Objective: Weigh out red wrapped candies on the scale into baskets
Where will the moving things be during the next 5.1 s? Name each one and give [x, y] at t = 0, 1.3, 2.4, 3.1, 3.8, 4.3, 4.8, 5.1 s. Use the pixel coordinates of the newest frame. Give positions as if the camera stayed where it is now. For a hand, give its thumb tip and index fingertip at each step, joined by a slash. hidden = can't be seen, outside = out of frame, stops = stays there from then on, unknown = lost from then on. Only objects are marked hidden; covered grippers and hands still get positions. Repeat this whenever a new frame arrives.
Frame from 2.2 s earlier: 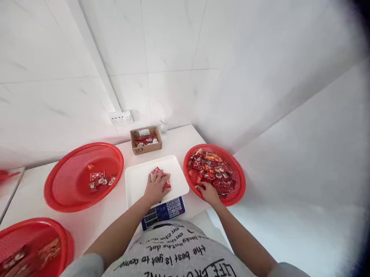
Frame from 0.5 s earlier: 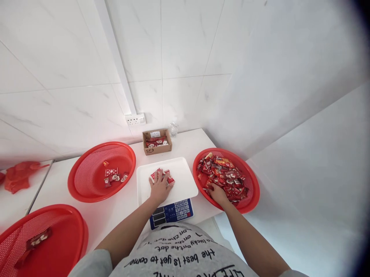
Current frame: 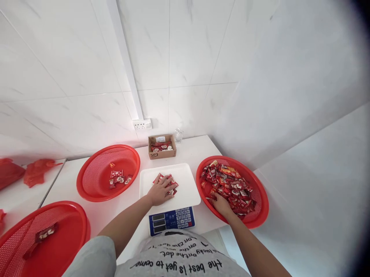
red plastic basket: [109, 172] [109, 172] [109, 172] [109, 172] [43, 193] [37, 193] stops
red plastic basket: [43, 242] [43, 242] [43, 242] [43, 242] [43, 242] [88, 208] [94, 193] [106, 174]
red and white wrapped candy: [158, 179] [160, 190] stops
left hand: [174, 196]/[177, 185] [170, 209]/[168, 197] [102, 209]/[102, 198] [103, 212]/[105, 194] [60, 211]/[54, 215] [69, 218]/[53, 215] [70, 208]/[56, 202] [93, 191]/[82, 189]
right hand: [211, 198]/[209, 196] [212, 192]/[210, 183] [208, 193]/[209, 189] [209, 198]/[210, 193] stops

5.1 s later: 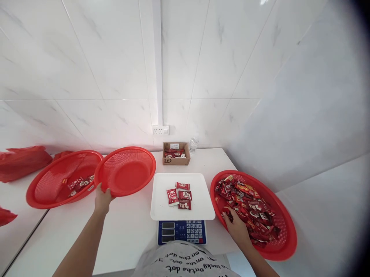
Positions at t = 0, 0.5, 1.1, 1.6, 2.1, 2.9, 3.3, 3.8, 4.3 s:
red plastic basket: [125, 171] [136, 163] stops
red and white wrapped candy: [172, 196] [172, 196] [173, 195] [154, 163] stops
bunch of red wrapped candies: [184, 195] [184, 195] [184, 195] [184, 195] [185, 195] [138, 171] stops
left hand: [110, 186]/[100, 183] [151, 190]/[148, 182] [176, 197]/[180, 194] [181, 195]/[180, 177] [188, 203]/[188, 197] [156, 192]/[151, 188] [161, 198]/[160, 197] [158, 204]/[159, 204] [152, 194]/[157, 201]
right hand: [224, 213]/[224, 208] [224, 212]/[224, 208] [225, 213]/[224, 208] [224, 212]/[224, 208] [225, 213]/[223, 208] [224, 213]/[224, 208] [219, 218]/[219, 210] [216, 211]/[217, 204] [216, 209]/[216, 203]

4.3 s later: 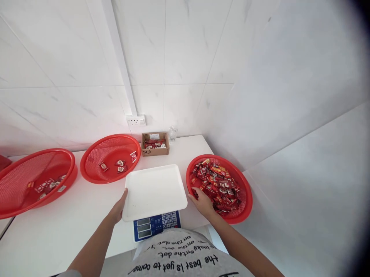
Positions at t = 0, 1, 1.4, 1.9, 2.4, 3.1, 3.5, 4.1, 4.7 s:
red wrapped candy: hidden hidden [186, 195] [150, 199] [146, 188] stops
bunch of red and orange candies: hidden hidden hidden hidden hidden hidden hidden [219, 189] [193, 183]
left hand: [128, 188]/[136, 194] [129, 192]/[134, 195] [163, 200]/[162, 196] [145, 194]/[145, 197] [151, 205]/[153, 199] [151, 204]/[152, 200] [150, 205]/[150, 202] stops
right hand: [190, 194]/[191, 188] [194, 192]/[192, 186] [187, 195]/[184, 189] [170, 200]/[169, 190] [196, 196]/[196, 191] [212, 210]/[215, 194] [211, 195]/[212, 188] [217, 180]/[219, 182] [189, 178]/[189, 179]

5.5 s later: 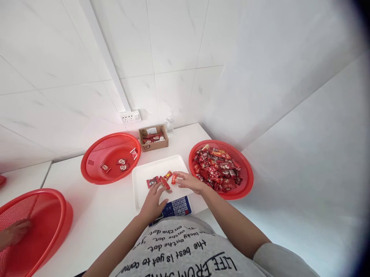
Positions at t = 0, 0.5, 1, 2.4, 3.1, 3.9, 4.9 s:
red plastic basket: [32, 231] [32, 231] [32, 231] [32, 231] [32, 231] [32, 231] [68, 238]
red plastic basket: [111, 158] [111, 158] [111, 158] [111, 158] [111, 158] [84, 168] [17, 208]
left hand: [165, 199]/[166, 189] [169, 196]/[169, 188] [168, 196]/[170, 188] [163, 193]/[161, 182] [174, 184]/[171, 173] [94, 189]/[93, 186] [99, 199]/[98, 188]
right hand: [174, 180]/[171, 173] [207, 175]/[205, 171] [207, 187]/[207, 180] [190, 176]/[188, 170] [201, 177]/[201, 174] stops

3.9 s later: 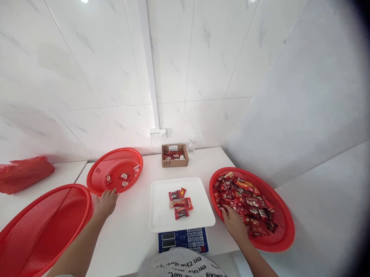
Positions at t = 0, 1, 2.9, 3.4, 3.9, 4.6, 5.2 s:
red plastic basket: [43, 229] [99, 236] hidden hidden [129, 175] [132, 169] [132, 169]
red plastic basket: [115, 172] [68, 194] stops
left hand: [117, 193]/[116, 189] [120, 204]/[120, 193] unknown

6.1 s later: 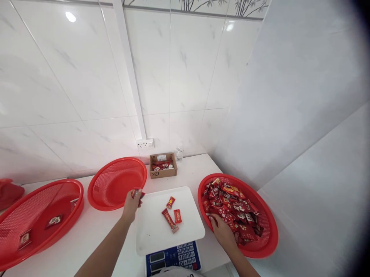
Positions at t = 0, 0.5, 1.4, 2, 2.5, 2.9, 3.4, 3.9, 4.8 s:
red wrapped candy: [139, 195] [116, 188] stops
bunch of red and orange candies: [172, 215] [172, 215] [175, 215] [151, 198] [127, 184] [124, 193] stops

